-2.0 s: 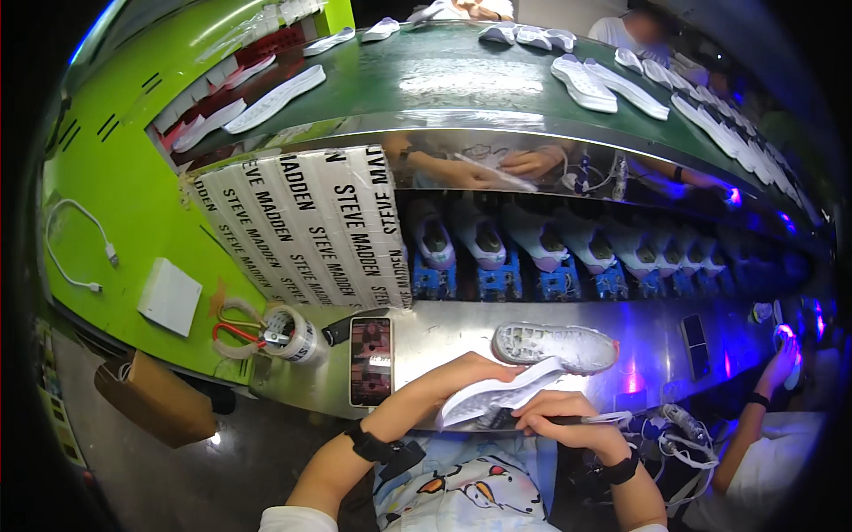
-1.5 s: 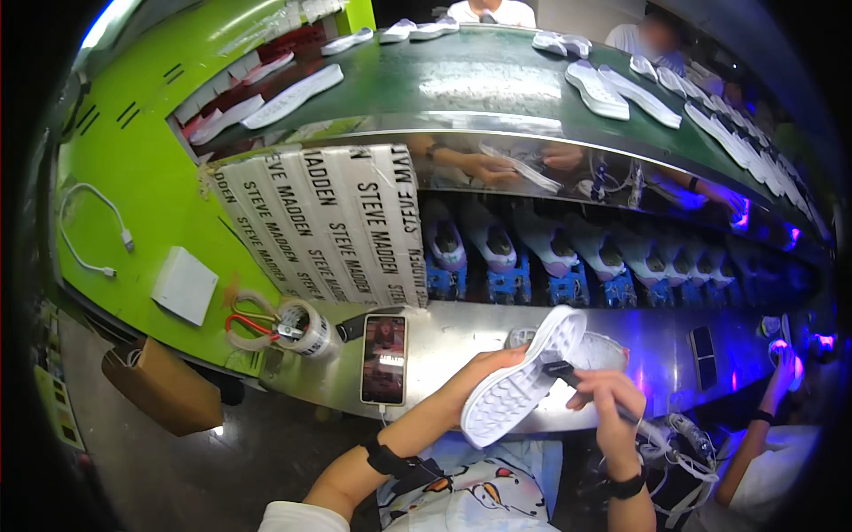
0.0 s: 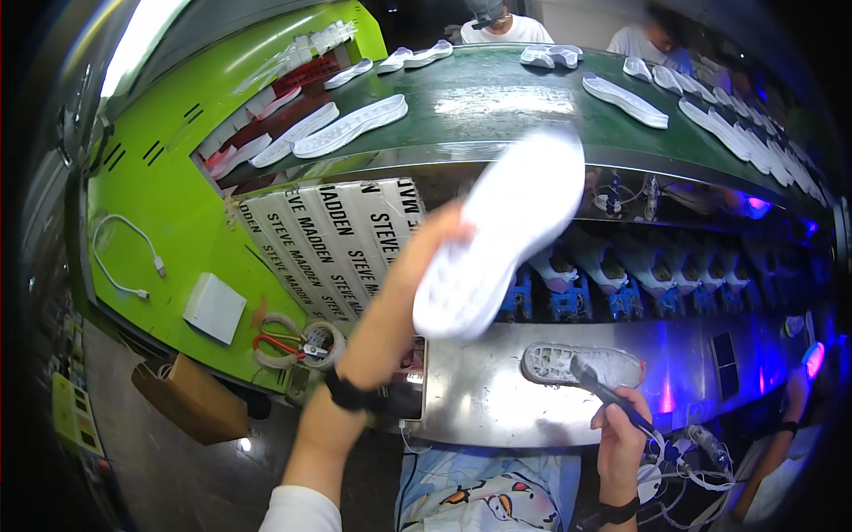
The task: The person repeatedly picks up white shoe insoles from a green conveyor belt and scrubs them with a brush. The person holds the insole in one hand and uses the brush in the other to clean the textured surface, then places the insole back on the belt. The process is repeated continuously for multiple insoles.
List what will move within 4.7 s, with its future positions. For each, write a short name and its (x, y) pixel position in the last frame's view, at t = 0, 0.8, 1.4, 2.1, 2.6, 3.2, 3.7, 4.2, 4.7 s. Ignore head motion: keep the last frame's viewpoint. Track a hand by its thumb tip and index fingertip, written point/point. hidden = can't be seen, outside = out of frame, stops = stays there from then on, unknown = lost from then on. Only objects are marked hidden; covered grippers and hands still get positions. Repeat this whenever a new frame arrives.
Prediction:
white shoe insole: (501, 234) (480, 368) (490, 423) (489, 369) (507, 369) (523, 405) (512, 406) (505, 352) (327, 143)
white shoe insole: (626, 101) (626, 101) (626, 101) (626, 101) (626, 101) (626, 101) (626, 101) (626, 101) (550, 91)
black brush with attached tube: (610, 395) (492, 426) (522, 445) (494, 431) (521, 430) (539, 436) (570, 422) (558, 423) (615, 392)
left hand: (470, 225)/(496, 212) (450, 365)/(485, 361) (495, 388)/(501, 413) (467, 361)/(510, 356) (483, 357)/(524, 362) (533, 386)/(542, 395) (522, 386)/(523, 398) (489, 330)/(525, 336) (604, 98)/(579, 78)
right hand: (607, 410)/(611, 393) (481, 433)/(476, 416) (528, 457)/(516, 447) (485, 431)/(483, 416) (506, 428)/(498, 432) (530, 438)/(526, 434) (561, 418)/(553, 426) (610, 419)/(580, 435) (614, 399)/(621, 378)

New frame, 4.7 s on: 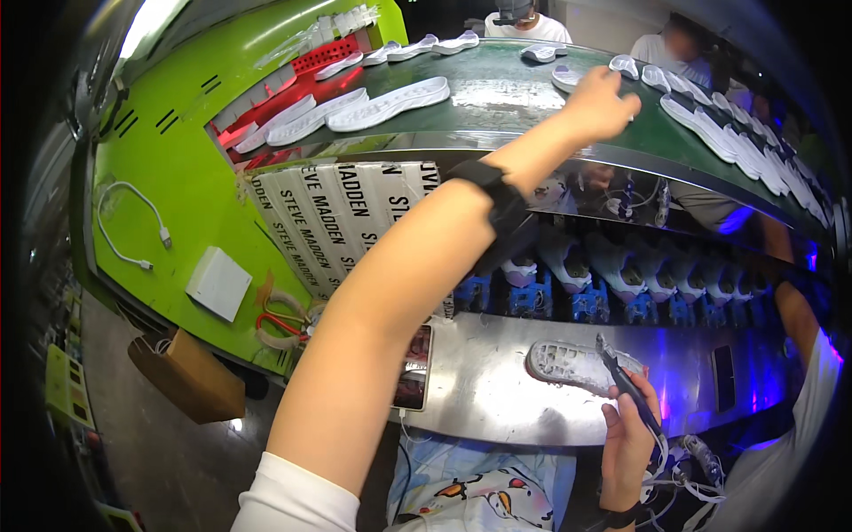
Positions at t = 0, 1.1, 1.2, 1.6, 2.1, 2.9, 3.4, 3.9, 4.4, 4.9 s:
white shoe insole: (586, 88) (504, 355) (505, 367) (497, 373) (519, 391) (507, 373) (501, 353) (534, 391) (525, 399) (524, 385)
black brush with attached tube: (628, 387) (553, 432) (527, 432) (521, 403) (507, 433) (509, 416) (515, 425) (528, 440) (558, 427) (586, 381)
left hand: (639, 99)/(614, 78) (466, 338)/(500, 330) (473, 355)/(503, 350) (466, 370)/(498, 368) (503, 374)/(523, 383) (483, 369)/(520, 363) (480, 343)/(523, 344) (508, 391)/(532, 380) (538, 383)/(541, 393) (515, 370)/(540, 379)
right hand: (627, 394)/(634, 374) (557, 428)/(556, 411) (540, 428)/(539, 411) (498, 419)/(497, 403) (505, 445)/(492, 432) (508, 418)/(507, 403) (513, 416)/(500, 418) (520, 439)/(517, 435) (550, 426)/(542, 430) (591, 383)/(579, 388)

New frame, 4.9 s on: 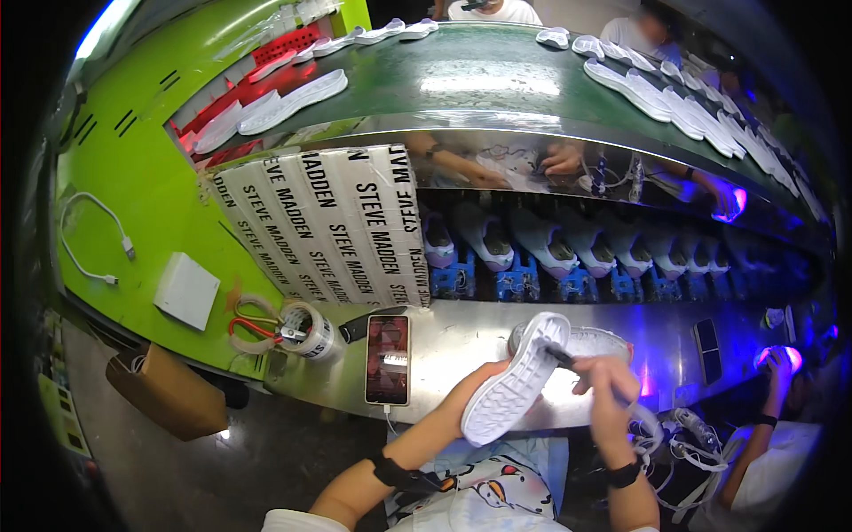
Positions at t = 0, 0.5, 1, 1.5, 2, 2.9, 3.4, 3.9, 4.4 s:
white shoe insole: (516, 379) (316, 98) stops
white shoe insole: (627, 90) (627, 90) (627, 90) (598, 82) (300, 112) (494, 376) (521, 375) (516, 373) (495, 353)
black brush with attached tube: (583, 371) (599, 422) (662, 406) (636, 375) (611, 381) (531, 402) (516, 431) (553, 401) (519, 418)
left hand: (505, 364)/(532, 370) (396, 94)/(447, 82) (660, 123)/(646, 111) (585, 66)/(574, 61) (275, 110)/(266, 116) (460, 373)/(488, 366) (499, 360)/(523, 368) (492, 359)/(525, 356) (476, 344)/(516, 340)
right hand: (589, 373)/(576, 379) (658, 413)/(617, 422) (687, 409)/(662, 389) (633, 388)/(638, 364) (608, 390)/(609, 367) (505, 421)/(504, 402) (509, 443)/(495, 433) (549, 420)/(543, 401) (505, 420)/(499, 406)

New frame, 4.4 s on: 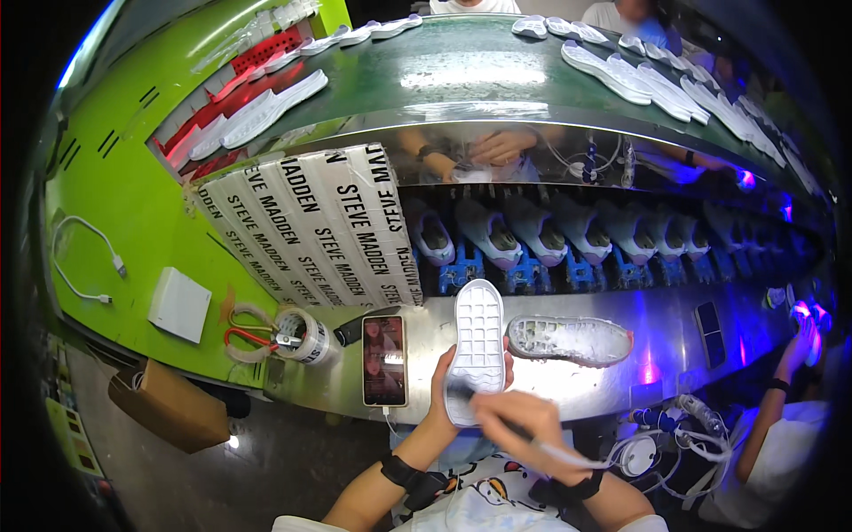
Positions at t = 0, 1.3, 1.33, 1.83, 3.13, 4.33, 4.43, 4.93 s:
white shoe insole: (477, 351) (508, 389) (503, 390) (501, 368) (297, 78) stops
white shoe insole: (606, 73) (606, 73) (606, 73) (606, 73) (552, 60) (518, 373) (523, 400) (505, 366)
black brush with attached tube: (499, 419) (546, 419) (552, 419) (560, 383) (624, 389) (517, 428) (523, 448) (545, 410)
left hand: (456, 343)/(499, 336) (511, 374)/(521, 378) (512, 372)/(517, 378) (490, 348)/(525, 360) (517, 55)/(508, 50) (491, 355)/(518, 361) (511, 377)/(529, 383) (488, 359)/(523, 344)
right hand: (485, 421)/(477, 406) (537, 422)/(531, 422) (539, 421)/(534, 422) (567, 382)/(551, 384) (620, 400)/(623, 378) (512, 441)/(497, 429) (522, 459)/(505, 453) (540, 420)/(534, 399)

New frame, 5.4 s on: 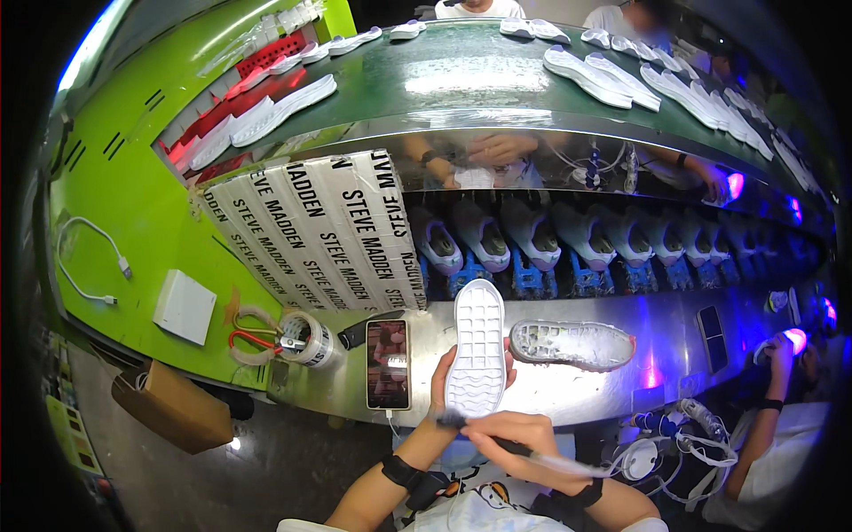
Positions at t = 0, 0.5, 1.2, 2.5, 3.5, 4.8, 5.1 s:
white shoe insole: (477, 351) (511, 364) (517, 385) (273, 119) stops
white shoe insole: (587, 78) (587, 78) (587, 78) (511, 65) (452, 360) (459, 353) (454, 341)
black brush with attached tube: (490, 438) (535, 434) (563, 417) (625, 396) (437, 442) (482, 398) (479, 398)
left hand: (455, 348)/(500, 337) (489, 351)/(521, 362) (533, 368)/(535, 368) (477, 54)/(457, 45) (415, 357)/(451, 350) (431, 349)/(472, 336) (425, 336)/(474, 332)
right hand: (479, 437)/(471, 426) (518, 434)/(513, 433) (552, 419)/(543, 421) (621, 406)/(627, 383) (431, 445)/(419, 430) (459, 409)/(456, 394) (472, 390)/(458, 394)

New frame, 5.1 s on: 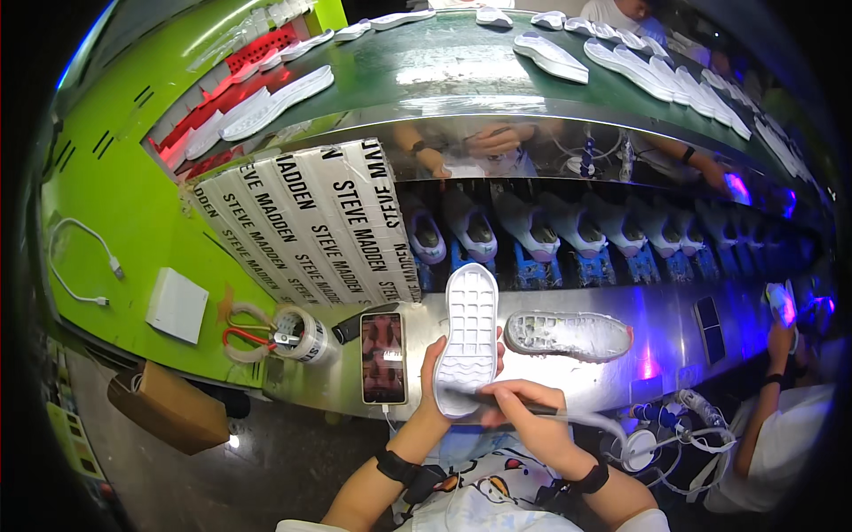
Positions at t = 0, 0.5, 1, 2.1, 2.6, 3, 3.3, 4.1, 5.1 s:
white shoe insole: (467, 340) (509, 361) (511, 379) (350, 112) (291, 90) stops
white shoe insole: (551, 59) (551, 59) (551, 59) (551, 59) (551, 59) (551, 59) (513, 20) (478, 376) (485, 421)
black brush with attached tube: (506, 403) (526, 408) (535, 426) (638, 417) (630, 388) (676, 405) (690, 403) (470, 450) (524, 459)
left hand: (442, 338)/(494, 332) (479, 351)/(518, 359) (502, 371)/(525, 366) (338, 163)/(396, 156) (348, 381)/(357, 373) outside outside (440, 376)/(475, 372) (503, 388)/(514, 404)
right hand: (499, 395)/(483, 400) (509, 406)/(500, 413) (514, 431)/(510, 423) (685, 415)/(637, 425) (682, 375)/(647, 388) (701, 412)/(687, 385) (695, 410)/(691, 383) (466, 451)/(457, 438) (525, 463)/(510, 456)

